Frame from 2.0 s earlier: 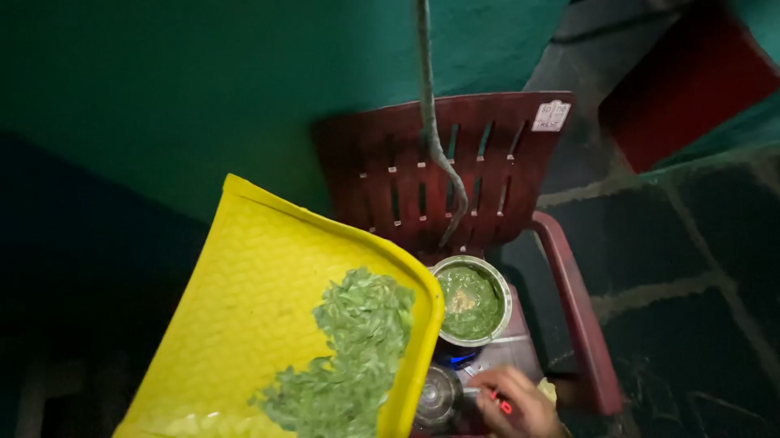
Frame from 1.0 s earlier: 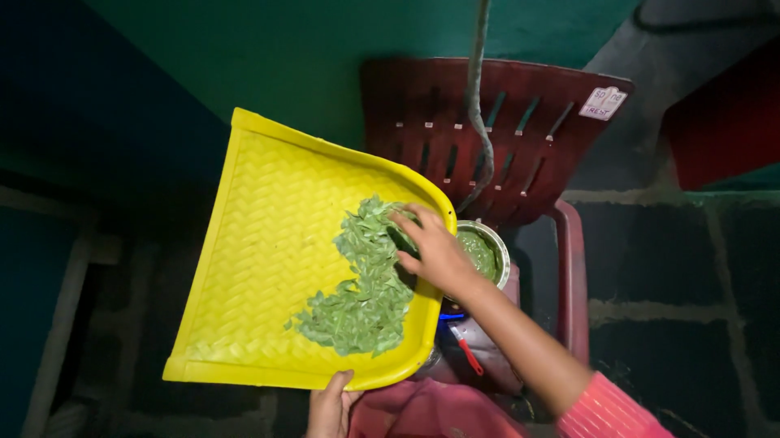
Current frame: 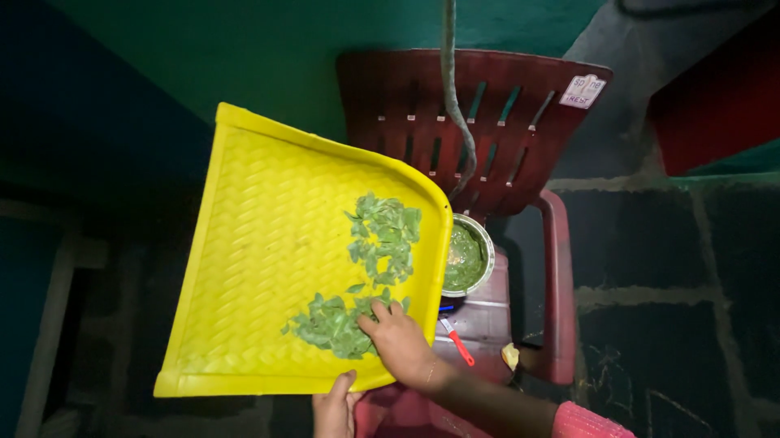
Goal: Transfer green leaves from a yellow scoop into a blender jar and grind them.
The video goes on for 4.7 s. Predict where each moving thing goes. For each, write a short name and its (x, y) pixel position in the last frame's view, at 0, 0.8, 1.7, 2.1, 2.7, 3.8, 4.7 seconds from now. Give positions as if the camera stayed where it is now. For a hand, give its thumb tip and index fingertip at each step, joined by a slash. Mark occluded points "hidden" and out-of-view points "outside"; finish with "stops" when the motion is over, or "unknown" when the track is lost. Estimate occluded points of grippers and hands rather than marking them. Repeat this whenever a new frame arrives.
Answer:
yellow plastic scoop: (305, 262) (298, 262) (314, 246) (313, 241) (269, 264) (271, 260) (284, 259)
bunch of green leaves: (363, 304) (366, 302) (377, 298) (379, 300) (448, 256) (341, 280) (350, 277)
left hand: (350, 374)/(337, 351) (347, 367)/(336, 345) (354, 354)/(349, 335) (354, 350)/(349, 332) (328, 360)/(319, 339) (331, 360)/(323, 341) (339, 357)/(333, 339)
right hand: (378, 338)/(360, 317) (378, 328)/(367, 314) (402, 309)/(391, 293) (403, 307)/(393, 289) (462, 256)/(464, 234) (459, 245)/(458, 238) (450, 263)/(457, 263)

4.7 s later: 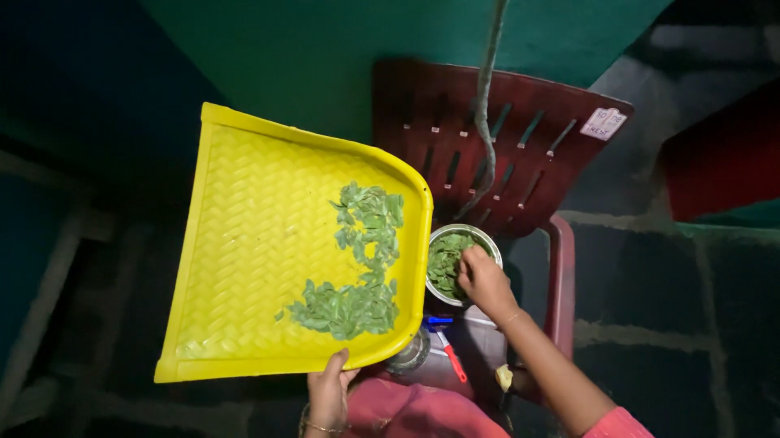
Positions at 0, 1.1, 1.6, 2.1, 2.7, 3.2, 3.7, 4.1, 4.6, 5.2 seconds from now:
yellow plastic scoop: (295, 249) (285, 243) (287, 244) (294, 244) (300, 237) (302, 232) (317, 224) (324, 224) (307, 233) (313, 231)
bunch of green leaves: (358, 273) (350, 265) (354, 267) (358, 270) (360, 283) (357, 299) (348, 298) (378, 293) (377, 307) (377, 314)
right hand: (460, 267)/(466, 267) (459, 288)/(460, 286) (466, 263)/(462, 251) (457, 267)/(451, 254) (388, 231)/(357, 201) (396, 235)/(382, 210) (353, 308)/(353, 299) (319, 333)/(296, 317) (389, 280)/(381, 258) (380, 347)/(355, 310)

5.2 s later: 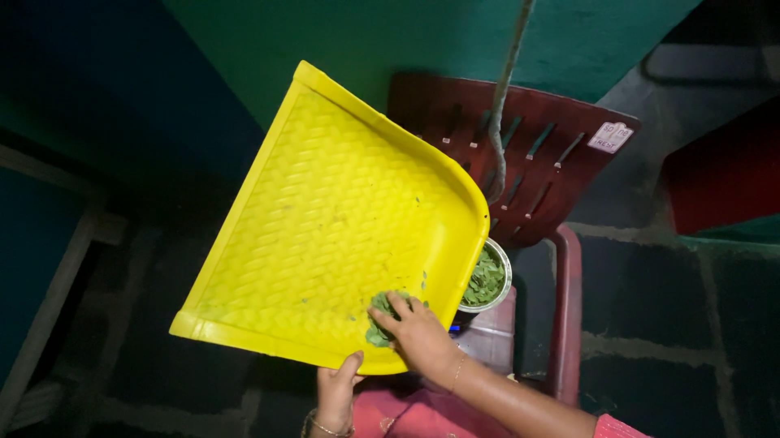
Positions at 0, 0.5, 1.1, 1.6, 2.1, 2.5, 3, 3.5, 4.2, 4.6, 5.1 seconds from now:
yellow plastic scoop: (335, 231) (332, 234) (332, 231) (334, 235) (305, 245) (309, 240) (307, 240) (312, 239) (315, 235) (300, 244) (308, 237)
bunch of green leaves: (392, 316) (391, 319) (396, 314) (400, 311) (467, 278) (472, 279) (462, 280) (461, 279) (461, 274) (457, 274) (469, 281)
left hand: (359, 355)/(357, 340) (357, 356)/(354, 339) (355, 353)/(353, 339) (355, 353)/(354, 339) (336, 353)/(333, 337) (336, 351)/(333, 335) (335, 351)/(331, 334) (337, 352)/(334, 336) (338, 348)/(331, 330) stops
right hand: (393, 349)/(371, 309) (405, 337)/(400, 326) (406, 309)/(406, 293) (411, 303)/(411, 292) (481, 278)/(484, 265) (461, 286)/(466, 263) (483, 286)/(467, 254) (469, 285)/(468, 274) (477, 280)/(465, 268) (476, 276)/(474, 268) (484, 260)/(482, 250)

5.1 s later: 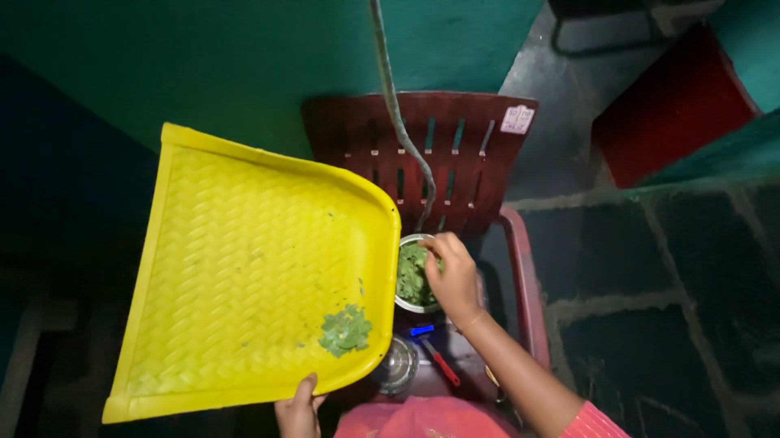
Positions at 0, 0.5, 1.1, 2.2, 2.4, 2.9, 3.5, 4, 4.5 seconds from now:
yellow plastic scoop: (256, 273) (266, 263) (262, 263) (263, 270) (269, 275) (257, 270) (269, 267) (280, 256) (285, 253)
bunch of green leaves: (417, 273) (417, 273) (417, 273) (417, 273) (417, 273) (425, 269) (432, 269) (440, 270) (440, 270)
left hand: (310, 376)/(297, 358) (317, 374)/(306, 356) (317, 373)/(307, 354) (308, 377)/(292, 350) (311, 376)/(297, 351) (303, 371)/(292, 348) (306, 363)/(297, 341) (310, 359)/(300, 337) (317, 357)/(305, 335)
right hand: (424, 256)/(420, 247) (362, 310)/(357, 299) (347, 352)/(331, 329) (357, 345)/(350, 338) (384, 313)/(378, 306) (450, 271)/(442, 257) (454, 270)/(456, 265) (449, 274)/(447, 268) (351, 346)/(352, 326)

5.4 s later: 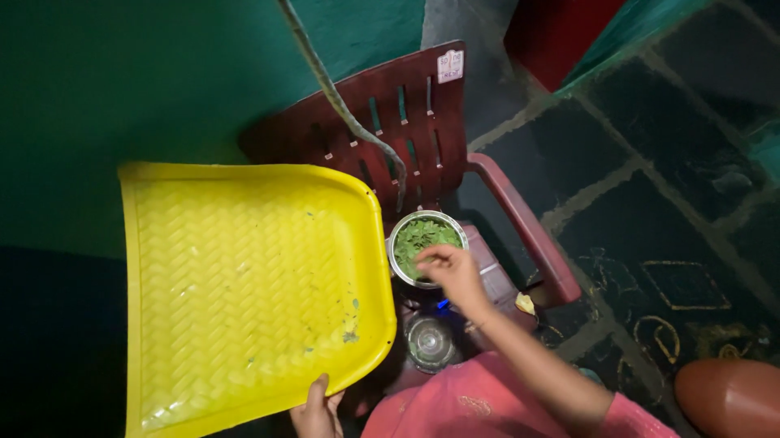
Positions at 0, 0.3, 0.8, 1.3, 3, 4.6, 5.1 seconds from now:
yellow plastic scoop: (256, 294) (256, 291) (255, 292) (264, 293) hidden (293, 369) (293, 369)
right hand: (417, 271)/(413, 263) (446, 239)/(441, 224) (440, 240)/(438, 231) (381, 285)/(378, 277) (467, 215)/(466, 202) (463, 241)/(462, 224) (463, 245)/(470, 241)

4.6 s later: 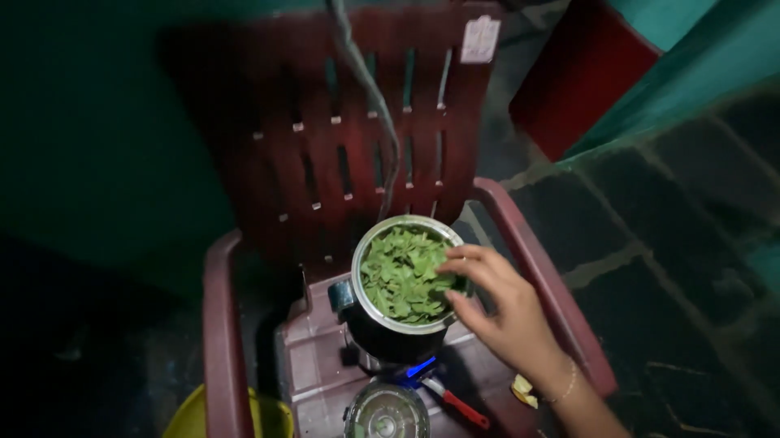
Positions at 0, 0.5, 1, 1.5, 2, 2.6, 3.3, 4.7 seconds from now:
clear round blender lid: (388, 421) (388, 421) outside (366, 390) (389, 343) (369, 311) (362, 319) (278, 380)
right hand: (447, 298)/(443, 271) (449, 307)/(461, 299) (473, 357)/(466, 339) (415, 395)/(378, 354) (393, 397)/(353, 365) (405, 410)/(356, 397) (350, 437)/(333, 383) (389, 294)/(383, 282)

